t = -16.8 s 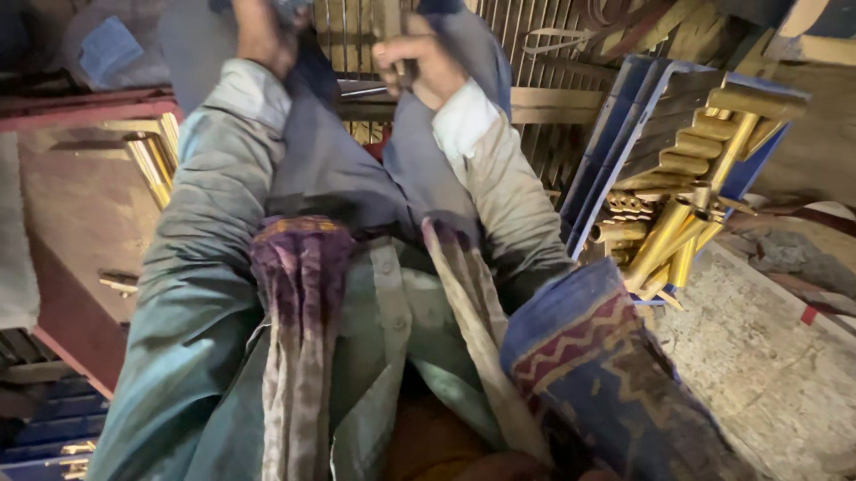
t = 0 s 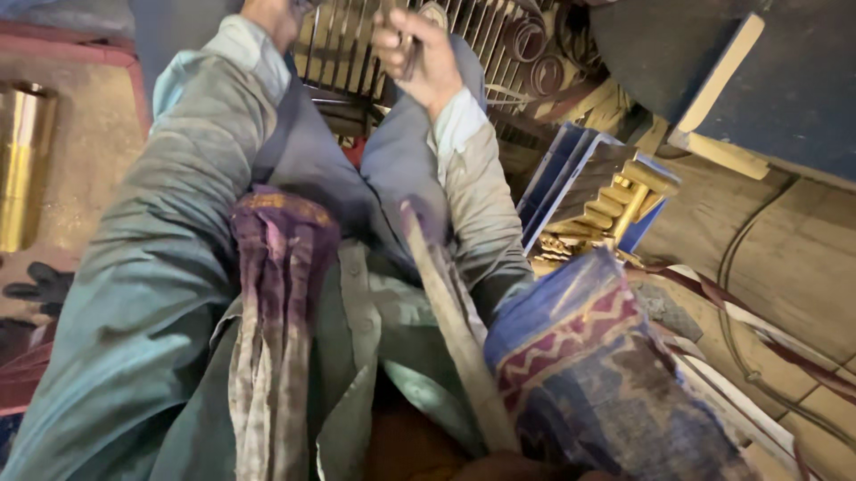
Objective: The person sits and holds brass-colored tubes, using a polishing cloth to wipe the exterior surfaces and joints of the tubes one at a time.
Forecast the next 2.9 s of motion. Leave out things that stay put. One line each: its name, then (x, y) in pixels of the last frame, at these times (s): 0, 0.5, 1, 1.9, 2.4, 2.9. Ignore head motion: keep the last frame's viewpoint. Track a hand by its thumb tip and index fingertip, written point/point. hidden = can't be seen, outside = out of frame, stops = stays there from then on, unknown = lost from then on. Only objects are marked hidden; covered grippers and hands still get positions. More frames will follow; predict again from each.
brass tube with side spout: (399, 29) (341, 51) (420, 146) (470, 93) (509, 39) (484, 15)
right hand: (395, 18)/(379, 19) (407, 53)/(386, 51) (445, 179)/(406, 138) (510, 129)/(508, 86) (507, 48)/(508, 24) (486, 12)/outside

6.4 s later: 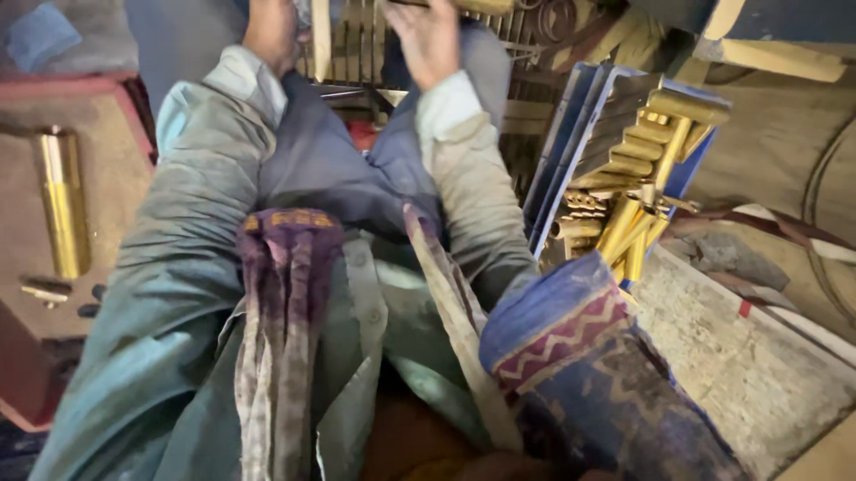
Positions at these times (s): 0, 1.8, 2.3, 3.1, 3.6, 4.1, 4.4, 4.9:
brass tube with side spout: (448, 4) hidden hidden outside outside outside outside outside
grey polishing cloth: (302, 13) hidden hidden outside (348, 4) (344, 2) stops
left hand: outside outside (332, 34)/(333, 27) outside (348, 24)/(346, 10) (342, 25)/(345, 18) outside (347, 19)/(348, 5)

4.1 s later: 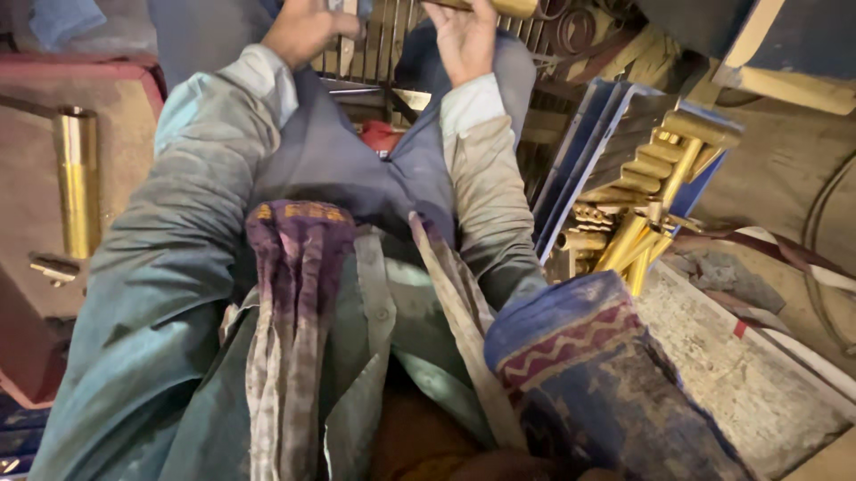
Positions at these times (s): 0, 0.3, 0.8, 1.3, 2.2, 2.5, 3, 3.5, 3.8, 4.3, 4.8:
brass tube with side spout: (471, 4) outside (472, 2) (485, 4) (463, 7) (481, 54) (484, 61) (491, 20) (476, 15) (514, 22) (480, 12)
grey polishing cloth: (356, 8) (355, 7) (353, 4) (346, 5) (332, 7) (342, 45) (346, 55) (340, 45) (337, 40) (347, 35) (357, 30)
left hand: (352, 31)/(356, 24) (349, 2)/outside (358, 25)/(359, 11) (365, 24)/(364, 30) (364, 38)/outside (374, 72)/(356, 15) (376, 89)/(362, 37) (363, 46)/(361, 50) (358, 18)/(368, 24) (379, 60)/(373, 54) (377, 62)/(377, 37)
right hand: outside outside outside outside (485, 23)/(482, 0) (514, 95)/(526, 31) (521, 90)/(526, 39) unknown

